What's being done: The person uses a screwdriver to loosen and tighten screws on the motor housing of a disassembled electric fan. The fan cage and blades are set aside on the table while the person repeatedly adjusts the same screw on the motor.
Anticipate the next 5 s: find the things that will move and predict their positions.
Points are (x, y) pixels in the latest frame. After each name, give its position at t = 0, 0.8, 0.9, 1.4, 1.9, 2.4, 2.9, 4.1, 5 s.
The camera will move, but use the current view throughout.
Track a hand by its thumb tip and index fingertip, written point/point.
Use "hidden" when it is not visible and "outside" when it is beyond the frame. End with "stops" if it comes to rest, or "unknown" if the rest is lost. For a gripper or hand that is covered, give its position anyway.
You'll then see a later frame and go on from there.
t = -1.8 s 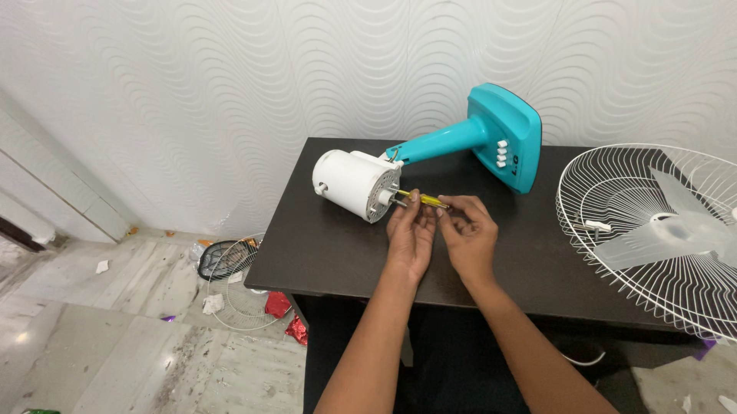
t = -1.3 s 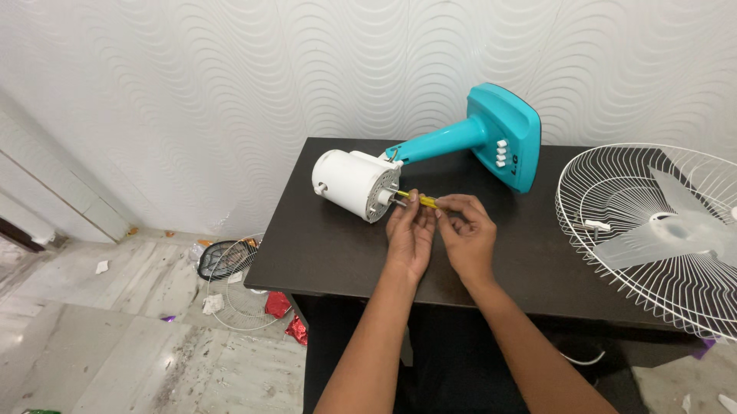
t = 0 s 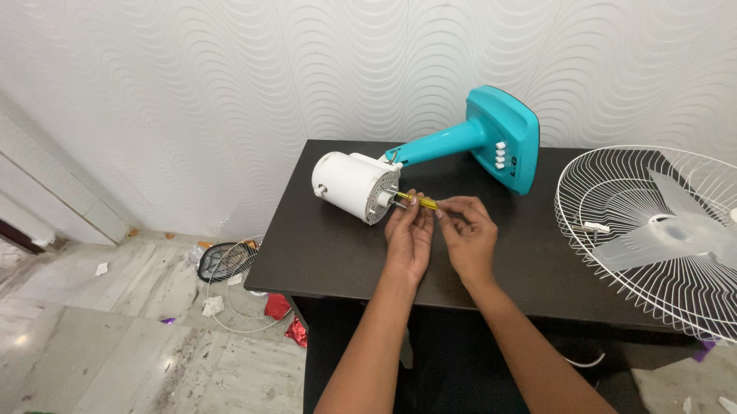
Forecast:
left hand: (413, 201)/(414, 193) (413, 201)/(414, 192) (413, 200)/(414, 193) (413, 201)/(414, 193) (413, 199)/(414, 193) (401, 212)/(415, 215) (373, 190)/(355, 164) (374, 198)/(354, 164) (373, 197)/(353, 164)

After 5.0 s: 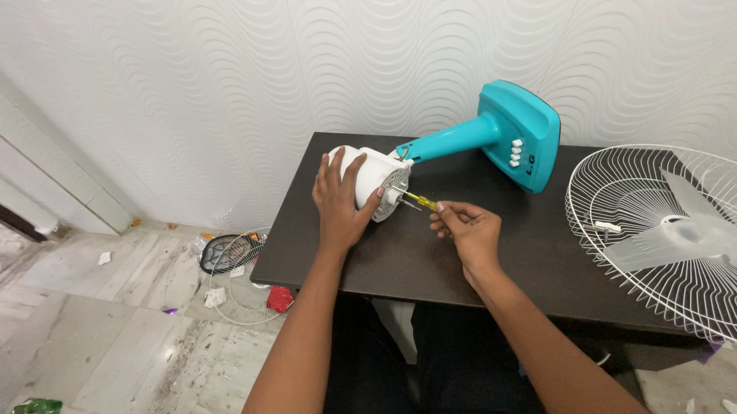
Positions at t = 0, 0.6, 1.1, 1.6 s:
right hand: (439, 207)/(437, 206) (430, 212)/(431, 206) (419, 203)/(419, 185) (415, 195)/(418, 185)

